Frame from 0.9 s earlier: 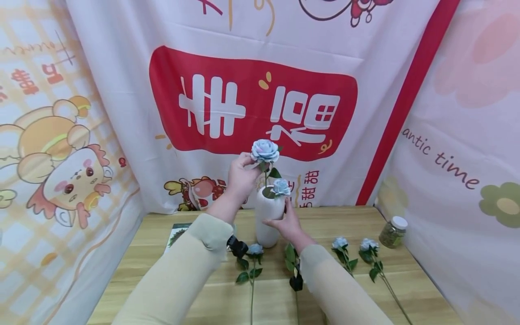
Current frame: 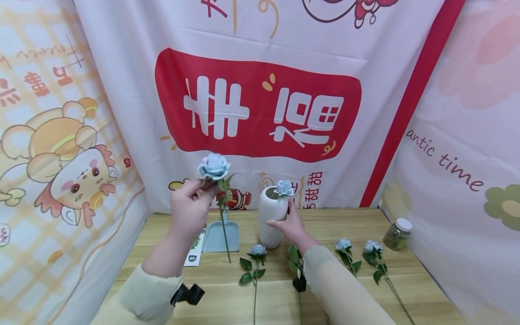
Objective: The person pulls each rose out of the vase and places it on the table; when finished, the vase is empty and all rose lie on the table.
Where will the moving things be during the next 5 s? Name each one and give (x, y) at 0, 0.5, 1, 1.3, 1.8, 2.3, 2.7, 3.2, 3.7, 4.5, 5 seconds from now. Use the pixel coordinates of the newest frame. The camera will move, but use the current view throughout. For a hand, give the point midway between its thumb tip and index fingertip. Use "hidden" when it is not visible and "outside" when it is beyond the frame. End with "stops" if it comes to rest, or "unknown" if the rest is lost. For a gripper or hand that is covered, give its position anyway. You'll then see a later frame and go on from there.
light blue rose: (214, 171) (214, 235) (219, 254) (220, 258) (227, 264) stops
light blue rose: (284, 190) (284, 190) (284, 190) (284, 190) (284, 190) (284, 190) (285, 189) (285, 182) (282, 155) (232, 136) hidden
left hand: (215, 181) (214, 244) (217, 265) (218, 268) (217, 248) (252, 194) (277, 195) (277, 184) (277, 159) (230, 145) unknown

